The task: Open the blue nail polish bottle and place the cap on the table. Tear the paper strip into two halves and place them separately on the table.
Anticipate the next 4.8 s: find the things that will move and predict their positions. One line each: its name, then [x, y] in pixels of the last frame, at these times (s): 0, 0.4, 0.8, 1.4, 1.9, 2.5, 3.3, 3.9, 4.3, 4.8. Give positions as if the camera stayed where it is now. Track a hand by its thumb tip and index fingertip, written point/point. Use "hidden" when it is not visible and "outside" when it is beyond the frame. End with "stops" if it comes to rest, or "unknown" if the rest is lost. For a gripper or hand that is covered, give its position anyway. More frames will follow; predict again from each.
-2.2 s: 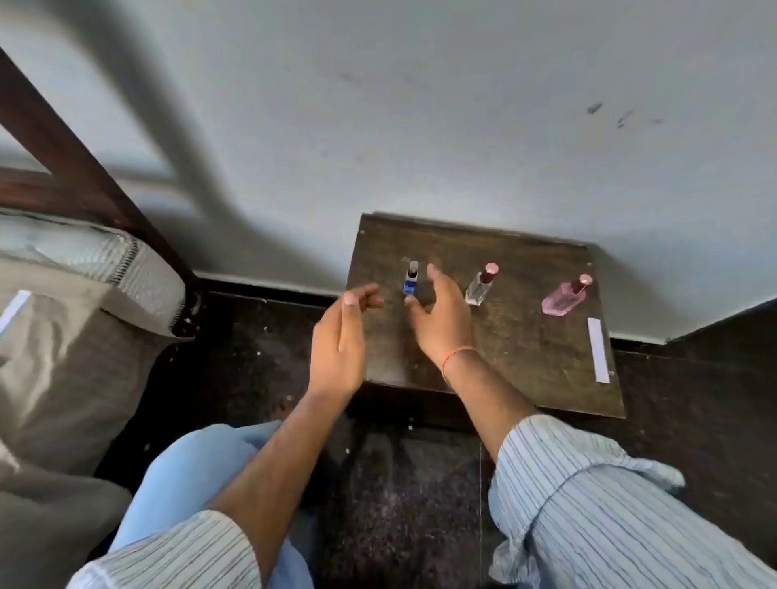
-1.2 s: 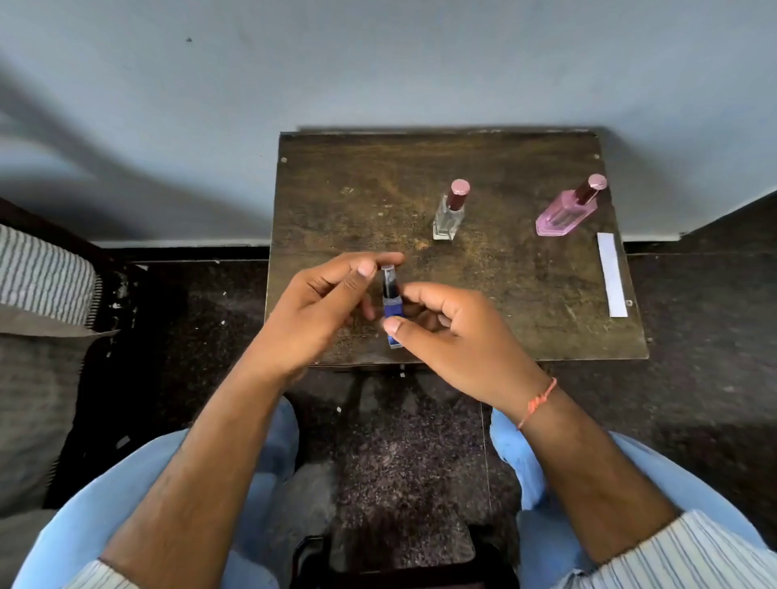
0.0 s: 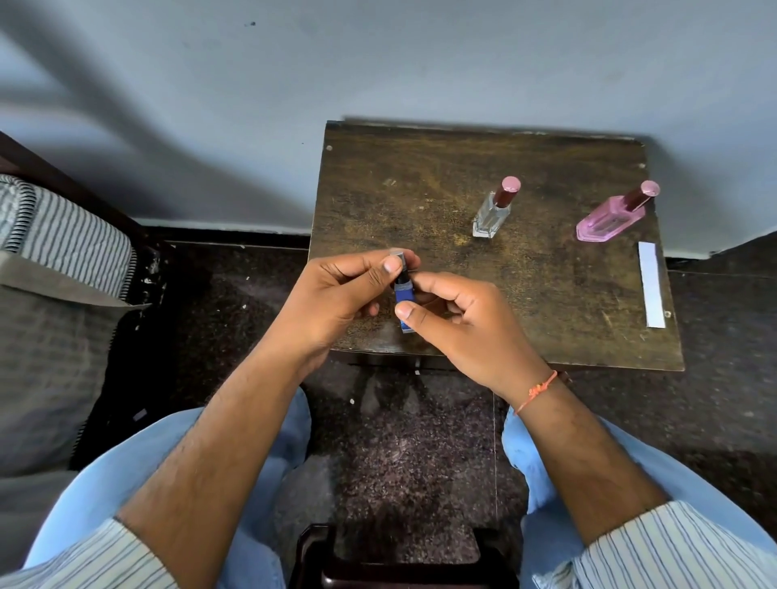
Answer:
small blue bottle: [404, 295] [410, 295] [419, 302] [407, 309] [441, 290] [462, 301] stops
small clear cap: [398, 259] [408, 259] [415, 262] [378, 239] [369, 263] [371, 263] [375, 263] [377, 262] [377, 262] hidden
white paper strip stack: [652, 284] [652, 284] [652, 284] [652, 284] [652, 284] [652, 284] [652, 284] [662, 280] [710, 216] [505, 249]
left hand: [390, 263]/[409, 260] [393, 259]/[409, 260] [399, 259]/[422, 266] [377, 248]/[376, 237] [371, 263]/[375, 250] [373, 269]/[377, 248] [423, 257]/[430, 232] [417, 250]/[420, 222] [405, 250]/[407, 218] [437, 259]/[440, 235]
right hand: [405, 308]/[406, 279] [411, 309]/[409, 281] [422, 312]/[408, 293] [410, 325]/[404, 303] [441, 309]/[443, 282] [463, 315]/[459, 287] [657, 284]/[685, 275] [658, 290]/[667, 296] [692, 240]/[701, 242] [505, 277]/[516, 281]

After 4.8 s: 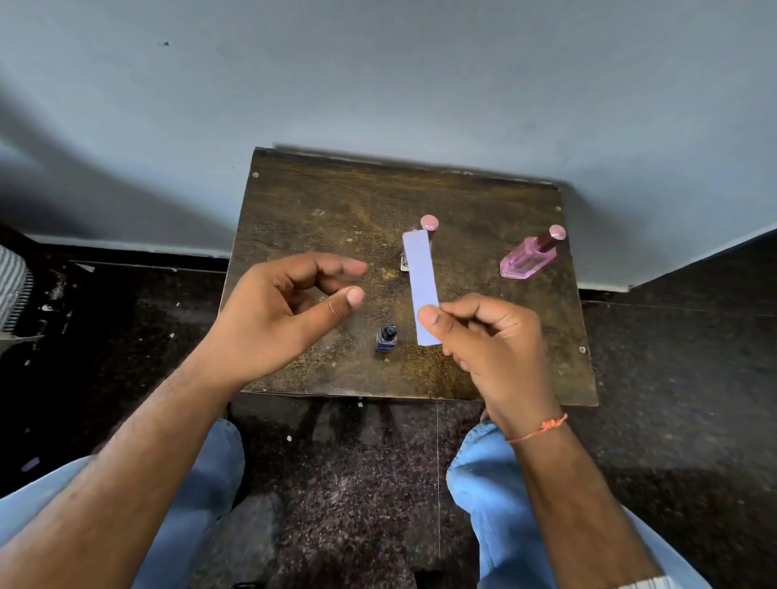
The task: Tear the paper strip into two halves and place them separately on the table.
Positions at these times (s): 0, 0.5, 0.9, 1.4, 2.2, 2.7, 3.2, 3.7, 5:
white paper strip stack: [422, 288] [392, 304] [390, 306] [388, 318] [394, 329] [357, 323] [333, 334] [312, 353] [270, 383]
white paper strip: hidden hidden hidden hidden [382, 284] [361, 291] [340, 298] hidden [302, 263]
left hand: [352, 297]/[358, 271] [368, 313]/[384, 300] [375, 306]/[385, 308] [380, 314]/[380, 311] [369, 292]/[366, 293] [358, 290]/[370, 277] [350, 304]/[349, 296] [340, 303]/[351, 283] [301, 249]/[299, 230]
right hand: [424, 316]/[433, 321] [402, 331]/[405, 344] [408, 333]/[404, 322] [406, 331]/[404, 321] [408, 336]/[394, 315] [378, 334]/[366, 303] [360, 315]/[354, 303] [351, 326]/[345, 322] [342, 352]/[342, 357]

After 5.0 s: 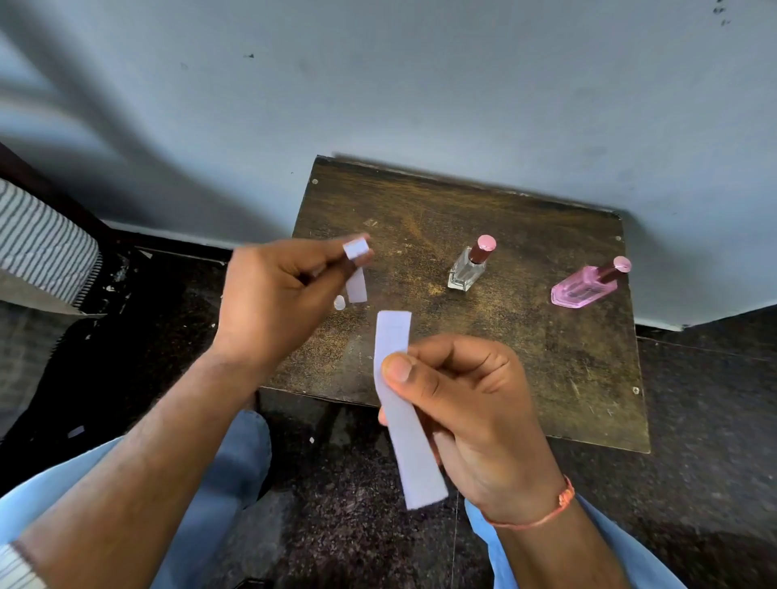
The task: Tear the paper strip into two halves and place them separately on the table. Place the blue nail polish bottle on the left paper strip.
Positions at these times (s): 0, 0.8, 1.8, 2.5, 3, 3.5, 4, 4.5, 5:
small blue bottle: [429, 355] [429, 355] [429, 355] [464, 338] [470, 336] [457, 351] [466, 350] [475, 349] [484, 347]
white paper strip stack: hidden [605, 365] [597, 346] stops
white paper strip: [356, 272] [377, 293] [370, 313] [377, 316] [407, 338] [414, 342] [421, 355] stops
left hand: [356, 258]/[356, 239] [369, 265]/[381, 236] [368, 284]/[380, 251] [374, 287]/[388, 257] [401, 312]/[421, 289] [409, 315]/[432, 298] [415, 328]/[440, 305] [414, 334]/[440, 305] [415, 336]/[440, 303]
right hand: [399, 367]/[395, 372] [606, 341]/[604, 344] [483, 360]/[486, 329] [468, 316]/[433, 302] [495, 295]/[433, 318] [460, 301]/[436, 348] [477, 313]/[458, 318] [471, 320]/[450, 309] [466, 319]/[453, 301]

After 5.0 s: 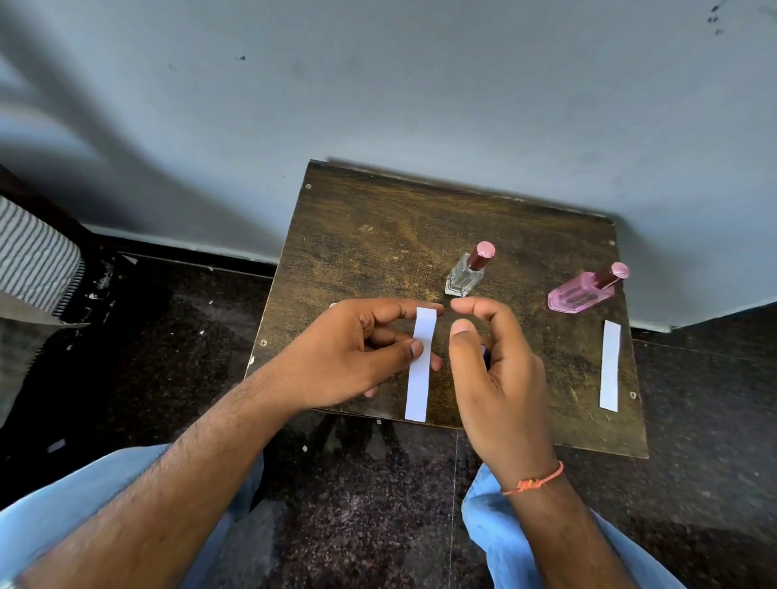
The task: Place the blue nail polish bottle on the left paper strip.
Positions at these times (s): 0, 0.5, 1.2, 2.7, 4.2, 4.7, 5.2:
small blue bottle: [486, 357] [484, 359] [473, 363] [492, 342] [494, 351] stops
white paper strip: [420, 364] [418, 365] [419, 364] [408, 356] [380, 349] [378, 347] [358, 330]
left hand: [414, 345]/[439, 311] [412, 344]/[440, 313] [415, 340]/[439, 307] [404, 334]/[425, 300] [370, 333]/[394, 290] [332, 307]/[337, 283] [329, 305]/[333, 294]
right hand: [467, 328]/[453, 309] [461, 326]/[448, 307] [449, 339]/[446, 294] [494, 352]/[490, 328] [383, 340]/[389, 325] [381, 322]/[381, 324] [361, 301]/[364, 318]

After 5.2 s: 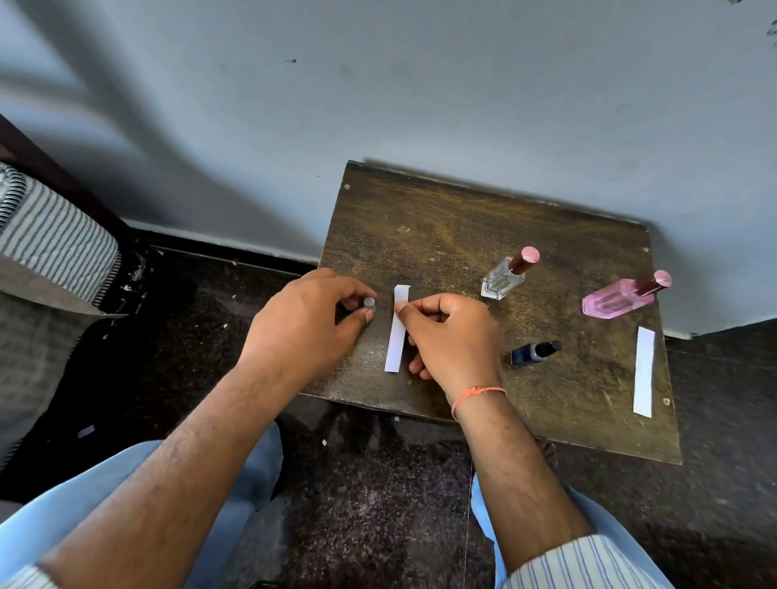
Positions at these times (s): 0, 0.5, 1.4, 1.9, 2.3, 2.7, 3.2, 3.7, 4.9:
small blue bottle: [532, 353] [532, 353] [532, 353] [532, 353] [532, 353] [497, 349] [474, 342] [477, 351] [436, 294]
small clear cap: [369, 302] [360, 293] [383, 291] [440, 301] [481, 319] [484, 324] [466, 320] [468, 330] [452, 279]
white paper strip: [397, 329] [398, 326] [397, 325] [405, 367] [405, 367] [405, 367] [405, 367] [405, 367] [395, 328]
left hand: [371, 305]/[375, 293] [360, 297]/[365, 283] [381, 298]/[383, 289] [438, 309]/[440, 305] [472, 331]/[477, 316] [473, 337]/[480, 317] [453, 331]/[460, 316] [459, 342]/[466, 329] [396, 373]/[403, 310]
right hand: [401, 301]/[404, 318] [399, 296]/[410, 315] [390, 326]/[404, 355] [488, 433]/[521, 435] [529, 376]/[539, 329] [493, 361]/[497, 341] [475, 355]/[474, 334] [472, 357]/[475, 338] [434, 306]/[447, 288]

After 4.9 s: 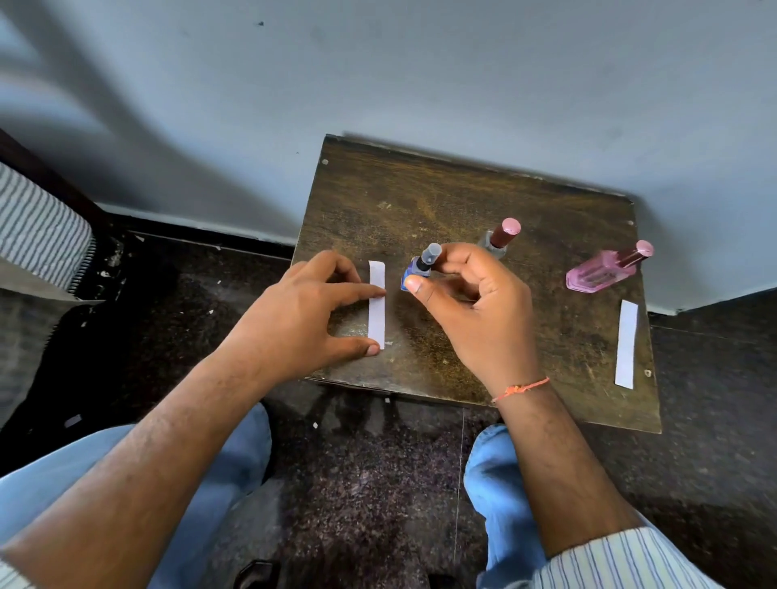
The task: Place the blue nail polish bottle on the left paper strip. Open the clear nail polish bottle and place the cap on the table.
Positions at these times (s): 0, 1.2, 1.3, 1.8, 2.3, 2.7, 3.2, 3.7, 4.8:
small blue bottle: [418, 270] [382, 257] stops
small clear cap: [432, 253] [391, 237] stops
clear bottle with pink cap: [497, 242] [497, 242] [497, 242] [497, 242] [497, 242] [497, 242] [497, 242] [497, 242] [482, 257]
left hand: [379, 351]/[385, 287] [374, 349]/[387, 286] [375, 349]/[388, 286] [375, 346]/[386, 284] [375, 348]/[388, 285] [375, 341]/[382, 308] [395, 320]/[398, 318] [437, 323]/[440, 320] [429, 313]/[436, 304]
right hand: [415, 281]/[428, 263] [389, 265]/[395, 244] [389, 265]/[395, 242] [393, 263]/[397, 240] [391, 264]/[395, 239] [391, 271]/[398, 232] [412, 288]/[413, 259] [463, 277]/[478, 294] [478, 270]/[494, 238]

